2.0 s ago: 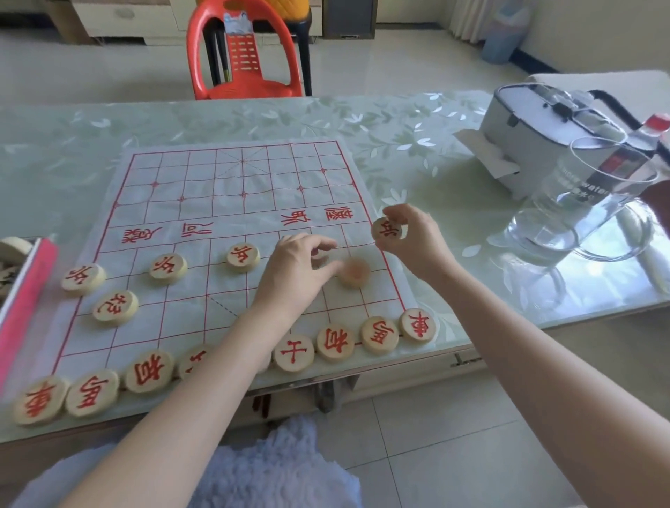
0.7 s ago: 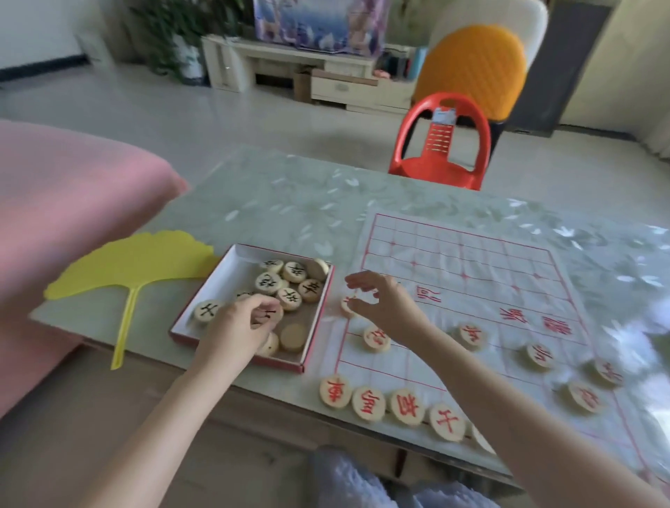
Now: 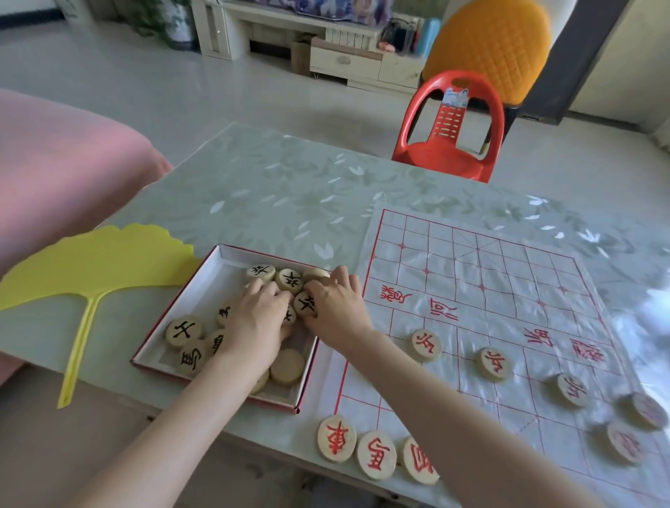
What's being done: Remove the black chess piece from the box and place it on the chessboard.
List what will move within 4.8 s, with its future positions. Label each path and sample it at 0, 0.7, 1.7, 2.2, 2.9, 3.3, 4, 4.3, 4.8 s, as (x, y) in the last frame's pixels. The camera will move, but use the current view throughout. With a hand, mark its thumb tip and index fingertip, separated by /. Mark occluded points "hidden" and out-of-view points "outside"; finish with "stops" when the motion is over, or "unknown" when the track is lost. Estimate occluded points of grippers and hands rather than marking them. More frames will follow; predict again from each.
black soldier piece (卒): (287, 312) (345, 257) (374, 254) stops
black soldier piece (卒): (306, 304) (406, 276) (429, 269) stops
black cannon piece (炮): (316, 275) (316, 275) (316, 275) (316, 275) (308, 298) (367, 248) (402, 242) stops
black soldier piece (卒): hidden hidden hidden (291, 279) (279, 288) (293, 274) (332, 265) (425, 262) (485, 284)
left hand: (290, 318)/(290, 294) (357, 271)/(352, 244) (331, 252)/(335, 234) (299, 285)/(297, 268) (284, 301)/(283, 270) (302, 288)/(297, 260) (340, 280)/(335, 251) (436, 280)/(427, 250) (495, 291)/(486, 268)
right hand: (309, 309)/(311, 287) (396, 281)/(407, 258) (422, 266)/(434, 254) (324, 264)/(326, 244) (301, 305)/(314, 283) (357, 246)/(372, 229) (417, 242)/(428, 225) (501, 294)/(511, 271) (550, 332)/(557, 311)

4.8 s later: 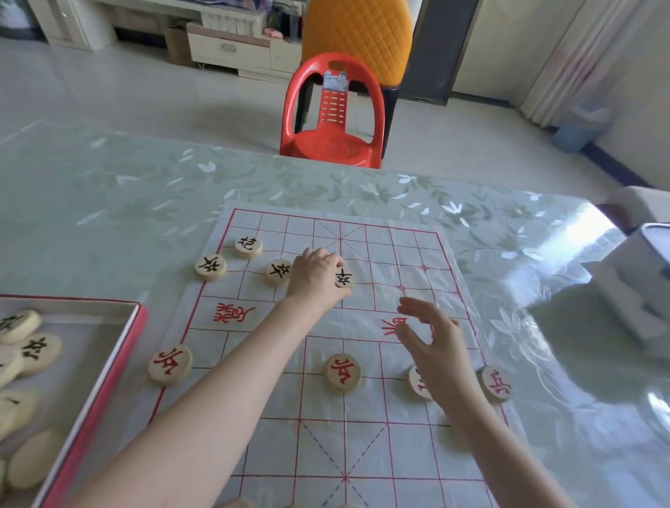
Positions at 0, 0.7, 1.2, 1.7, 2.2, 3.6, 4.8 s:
black general piece (将): hidden hidden outside outside outside (315, 237) (344, 221)
black elephant piece (象): (35, 459) (35, 459) (35, 459) (56, 425) (74, 396) (405, 275) (407, 226)
left hand: (351, 284)/(343, 260) (139, 324)/(149, 296) outside outside outside (332, 253)/(321, 216) (351, 225)/(347, 211)
right hand: (396, 323)/(398, 299) (266, 355)/(263, 330) (22, 472)/(35, 412) (21, 413)/(53, 395) (54, 412)/(79, 369) (394, 289)/(402, 253) (401, 232)/(410, 228)

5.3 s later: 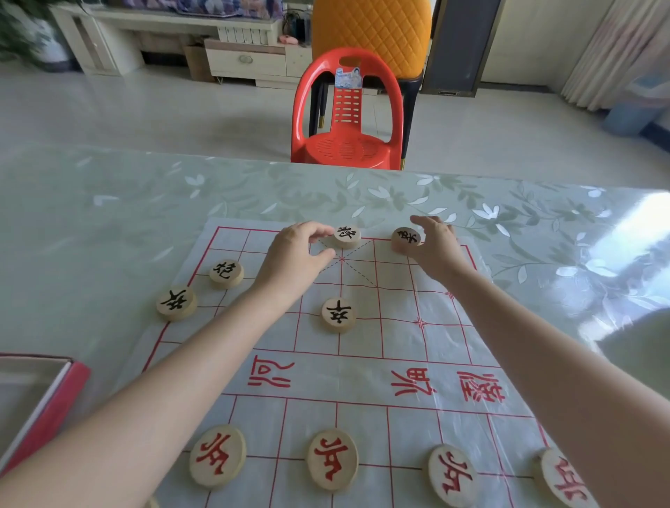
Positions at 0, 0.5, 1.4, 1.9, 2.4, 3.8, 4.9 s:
black cannon piece (炮): outside outside outside outside outside (210, 299) (458, 283)
black advisor piece (士): outside outside outside outside (76, 433) (309, 231) (309, 231)
left hand: (333, 247)/(334, 225) (223, 280)/(230, 246) outside outside outside (226, 311)/(220, 271) (470, 292)/(459, 265)
right hand: (393, 243)/(411, 218) (272, 310)/(276, 269) outside outside (39, 478)/(92, 385) (305, 233)/(321, 205) (508, 339)/(495, 314)

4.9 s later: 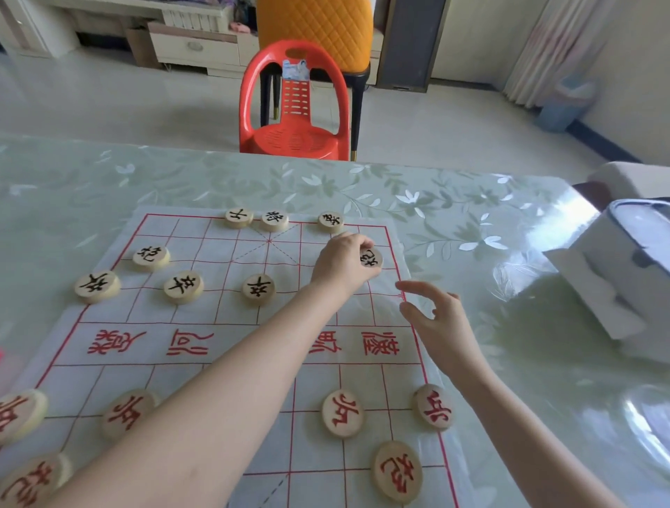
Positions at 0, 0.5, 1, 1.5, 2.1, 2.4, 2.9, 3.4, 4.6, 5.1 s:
black chariot piece (車): outside outside outside outside outside outside (23, 402) (343, 292) (385, 223) (385, 223)
black horse piece (馬): outside outside outside outside outside outside outside (251, 284) (363, 220) (361, 222)
left hand: (378, 265)/(371, 242) (321, 264)/(316, 233) outside outside outside outside outside (261, 306)/(257, 264) (365, 223)/(361, 202) (368, 220)/(361, 203)
right hand: (402, 302)/(392, 280) (377, 303)/(371, 277) (165, 362)/(167, 320) outside outside outside outside/(29, 358) (329, 315)/(347, 268) (407, 228)/(406, 219) (409, 232)/(405, 220)

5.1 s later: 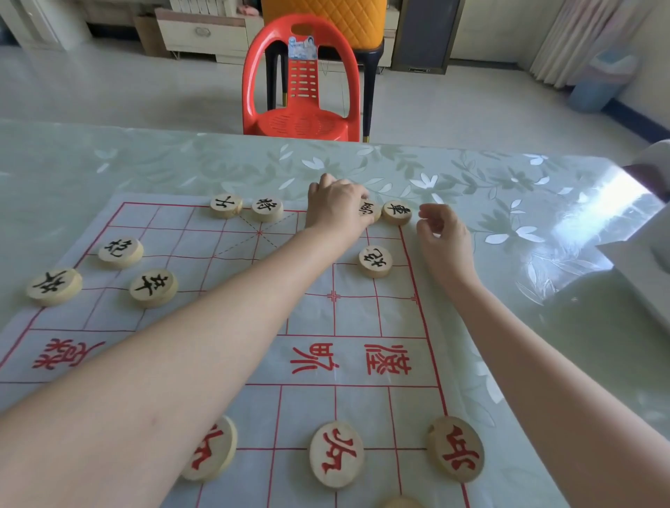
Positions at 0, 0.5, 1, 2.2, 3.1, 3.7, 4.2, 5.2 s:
black soldier piece (卒): outside outside hidden outside outside (291, 304) (338, 288) (329, 289)
black soldier piece (卒): outside outside hidden outside (136, 361) (424, 298) stops
left hand: (376, 208)/(368, 188) (212, 226)/(226, 211) outside outside outside (312, 321)/(302, 276) (355, 298)/(340, 257) outside
right hand: (425, 222)/(421, 208) (336, 241)/(330, 211) outside outside (92, 390)/(143, 314) (405, 307)/(425, 271) (417, 304)/(437, 269) outside

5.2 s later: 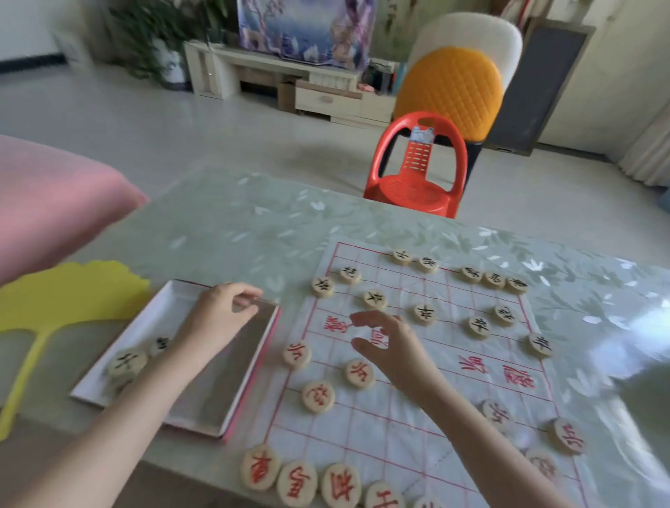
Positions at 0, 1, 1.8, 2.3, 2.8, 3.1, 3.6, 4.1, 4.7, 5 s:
black chariot piece (車): hidden (172, 376) (311, 298) (343, 236) stops
black elephant piece (象): (162, 345) (156, 345) (234, 288) (311, 265) (320, 266) (360, 254) (380, 249) stops
left hand: (252, 311)/(260, 298) (125, 353)/(150, 330) (248, 302)/(245, 278) (322, 274)/(314, 250) (329, 276)/(324, 254) (369, 262)/(365, 245) (383, 257)/(381, 238) (327, 251)/(330, 241) (79, 351)/(107, 332) (65, 373)/(110, 355)
right hand: (351, 339)/(347, 318) (164, 388)/(166, 353) (302, 311)/(313, 283) (338, 238)/(349, 227) (361, 239)/(363, 231) (429, 262)/(420, 255) (441, 272)/(433, 264) (401, 284)/(392, 275) (219, 359)/(204, 335) (150, 397)/(122, 377)

